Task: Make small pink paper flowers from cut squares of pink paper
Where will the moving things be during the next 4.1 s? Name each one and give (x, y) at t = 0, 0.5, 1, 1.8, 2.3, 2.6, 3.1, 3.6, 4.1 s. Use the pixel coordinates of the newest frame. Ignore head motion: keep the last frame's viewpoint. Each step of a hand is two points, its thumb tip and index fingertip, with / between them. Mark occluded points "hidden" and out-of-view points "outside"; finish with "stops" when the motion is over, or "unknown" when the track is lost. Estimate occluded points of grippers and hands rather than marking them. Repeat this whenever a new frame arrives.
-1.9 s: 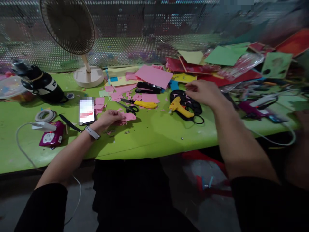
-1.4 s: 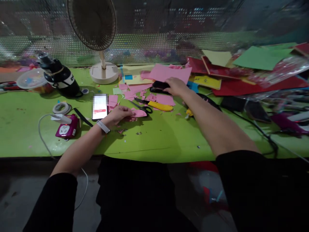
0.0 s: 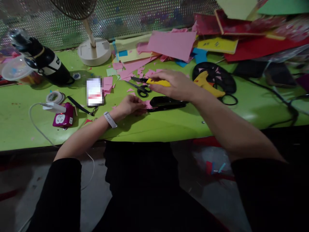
right hand: (148, 87)/(146, 81) (132, 87)/(132, 84) (132, 88)/(133, 89) (135, 88)/(137, 90) (134, 89)/(136, 90) stops

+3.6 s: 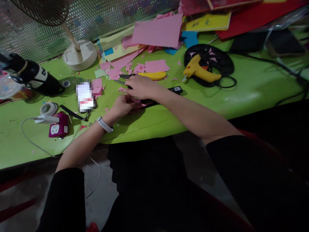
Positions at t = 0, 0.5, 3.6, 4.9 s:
pink paper flower: (137, 102) (137, 103) hidden (127, 86)
black stapler: (161, 97) (161, 98) (161, 96) (153, 53)
left hand: (142, 104)/(139, 103) (143, 104)/(139, 104) (152, 81)/(150, 88) (123, 88)/(125, 82)

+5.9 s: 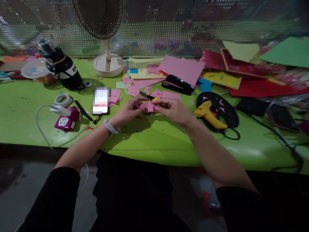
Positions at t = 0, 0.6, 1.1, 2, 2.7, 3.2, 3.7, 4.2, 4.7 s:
pink paper flower: (149, 107) (149, 107) (149, 108) (152, 111) (152, 109) (152, 111) (151, 117) (152, 113) (151, 111)
left hand: (147, 109)/(149, 101) (147, 108)/(149, 101) (146, 109)/(149, 101) (150, 110)/(151, 102) (147, 106)/(149, 105) (148, 112)/(149, 112) (149, 118)/(144, 113) (148, 116)/(147, 112) (149, 113)/(145, 110)
right hand: (152, 110)/(149, 106) (152, 109)/(149, 107) (151, 109)/(149, 107) (149, 114)/(145, 110) (155, 113)/(151, 106) (154, 115)/(149, 108) (153, 120)/(145, 108) (154, 114)/(148, 104) (153, 111)/(148, 103)

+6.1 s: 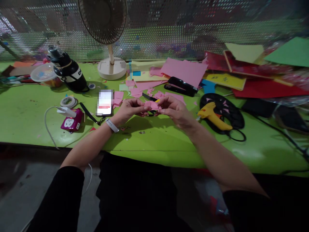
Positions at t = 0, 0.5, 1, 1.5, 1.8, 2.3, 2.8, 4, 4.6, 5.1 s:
pink paper flower: (152, 106) (151, 106) (151, 108) (150, 111) (150, 113) (150, 116) (147, 109) (146, 107) stops
left hand: (150, 109)/(144, 108) (150, 110)/(144, 109) (151, 111)/(146, 111) (151, 114)/(147, 111) (151, 115)/(146, 114) (152, 115)/(149, 115) (149, 112)/(148, 111) (144, 109)/(147, 109) (145, 111)/(151, 107) (144, 109)/(147, 108)
right hand: (158, 111)/(159, 106) (156, 112)/(158, 107) (153, 113)/(155, 110) (152, 112)/(155, 111) (152, 113)/(154, 114) (152, 116)/(154, 115) (150, 116)/(146, 113) (148, 114)/(150, 103) (159, 106)/(151, 94) (156, 109)/(148, 96)

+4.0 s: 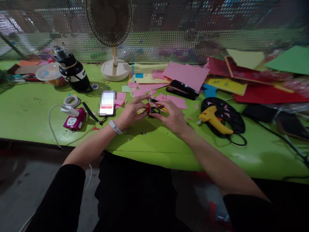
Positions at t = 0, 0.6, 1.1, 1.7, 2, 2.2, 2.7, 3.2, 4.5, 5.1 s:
pink paper flower: (149, 108) (150, 107) (149, 107) (149, 106) (149, 105) (148, 104) (150, 115) (151, 116) (158, 101) (155, 107)
left hand: (146, 110)/(149, 110) (148, 112)/(153, 109) (146, 111)/(150, 109) (147, 109)/(147, 107) (147, 108)/(147, 107) (146, 107)/(146, 106) (147, 115)/(148, 114) (148, 118)/(149, 117) (152, 111)/(149, 105) (153, 112)/(152, 109)
right hand: (150, 115)/(152, 105) (162, 108)/(154, 95) (159, 111)/(151, 97) (157, 111)/(151, 98) (157, 112)/(151, 98) (156, 113)/(150, 99) (155, 114)/(156, 114) (153, 120)/(155, 118) (161, 106)/(163, 106) (155, 110)/(158, 111)

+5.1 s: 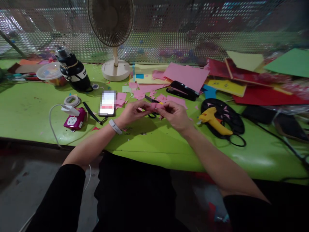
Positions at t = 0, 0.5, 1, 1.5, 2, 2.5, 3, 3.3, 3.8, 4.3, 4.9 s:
pink paper flower: (155, 108) (156, 108) (156, 108) (155, 109) (156, 117) (156, 120) (155, 114) (156, 111) (156, 114) (155, 115) (157, 108)
left hand: (153, 113)/(153, 110) (154, 112)/(150, 112) (154, 110)/(151, 112) (153, 109)/(151, 111) (155, 121)/(154, 120) (157, 121)/(153, 122) (154, 115)/(152, 115) (152, 112)/(150, 111) (156, 114)/(153, 116) (157, 117)/(154, 118) (156, 122)/(158, 113)
right hand: (156, 110)/(159, 111) (157, 112)/(159, 111) (158, 110)/(159, 110) (158, 110)/(159, 110) (158, 121)/(160, 120) (157, 122)/(159, 123) (159, 113)/(159, 116) (161, 111)/(158, 111) (158, 113)/(159, 112) (158, 113)/(156, 115) (157, 110)/(153, 109)

